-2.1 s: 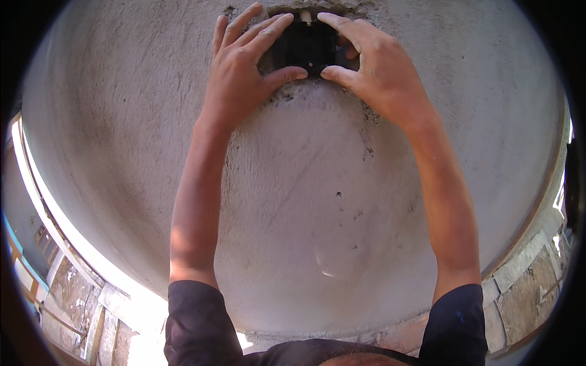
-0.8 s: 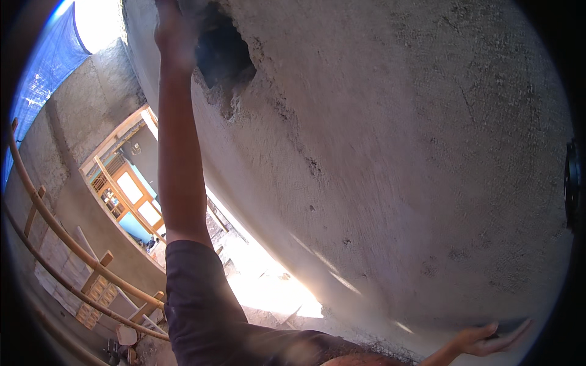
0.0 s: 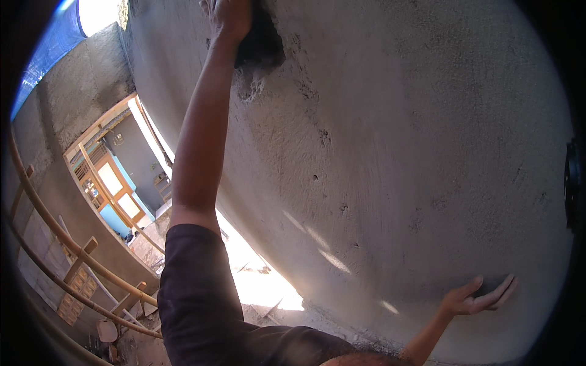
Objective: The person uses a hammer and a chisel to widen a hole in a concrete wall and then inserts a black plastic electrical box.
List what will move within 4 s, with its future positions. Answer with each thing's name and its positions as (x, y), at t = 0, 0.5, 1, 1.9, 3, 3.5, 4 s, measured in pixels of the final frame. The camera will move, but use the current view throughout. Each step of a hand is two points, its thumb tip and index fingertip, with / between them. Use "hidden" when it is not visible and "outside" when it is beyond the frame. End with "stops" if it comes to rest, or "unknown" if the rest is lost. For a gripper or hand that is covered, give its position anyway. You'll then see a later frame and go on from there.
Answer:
black plastic electrical box: (259, 41) (253, 41) (277, 36) (306, 77) (308, 290) (277, 207) (275, 213)
left hand: outside (292, 51)/(245, 13) (299, 49)/(268, 16) (324, 114)/(287, 43) (302, 298)/(304, 280) (265, 211)/(258, 189) (265, 199)/(259, 195)
right hand: (483, 277)/(511, 273) (490, 279)/(515, 270) (416, 364)/(428, 363) outside (385, 311)/(394, 306) (349, 218)/(388, 210) (345, 216)/(387, 209)

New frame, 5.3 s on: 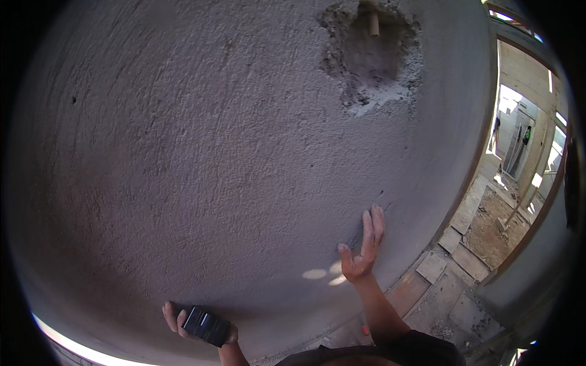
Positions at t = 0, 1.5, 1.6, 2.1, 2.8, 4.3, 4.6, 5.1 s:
black plastic electrical box: (207, 326) (367, 329) (368, 328) (368, 317) stops
claw hammer with wooden handle: (380, 318) (380, 318) (380, 318) (381, 317) (419, 353) (517, 186) (552, 96) hidden
chisel with orange handle: (364, 328) (364, 328) (364, 328) (361, 332) (382, 314) outside outside outside
left hand: (224, 335)/(183, 312) (376, 330)/(364, 325) (377, 328)/(364, 324) (361, 334)/(364, 332) (389, 314)/(382, 311) unknown
right hand: (342, 245)/(363, 215) (391, 346)/(391, 347) (389, 344)/(389, 344) (379, 332)/(383, 329) (402, 356)/(398, 359) (525, 206)/(512, 176) unknown

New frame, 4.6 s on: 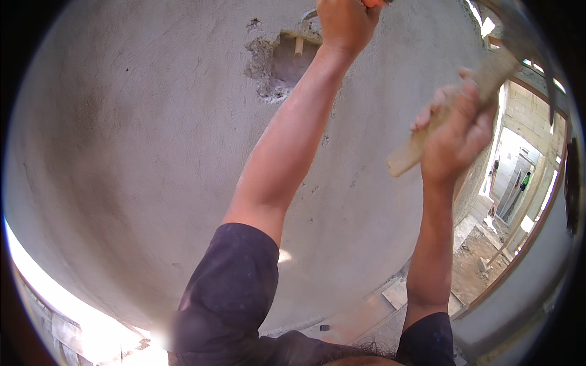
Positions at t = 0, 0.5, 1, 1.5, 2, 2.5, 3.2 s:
claw hammer with wooden handle: (481, 84) (453, 38) (468, 27) (499, 39) (513, 90) (466, 151) (441, 131)
chisel with orange handle: (348, 5) (341, 5) (333, 4) outside (269, 2) (361, 39) (356, 39)
left hand: outside outside outside outside outside (387, 47)/(383, 39) (390, 40)/(380, 41)
right hand: (464, 78)/(449, 71) (448, 45)/(437, 55) (470, 23)/(458, 36) (452, 15)/(447, 38) (513, 77)/(493, 88) (461, 156)/(446, 157) (440, 125)/(424, 127)

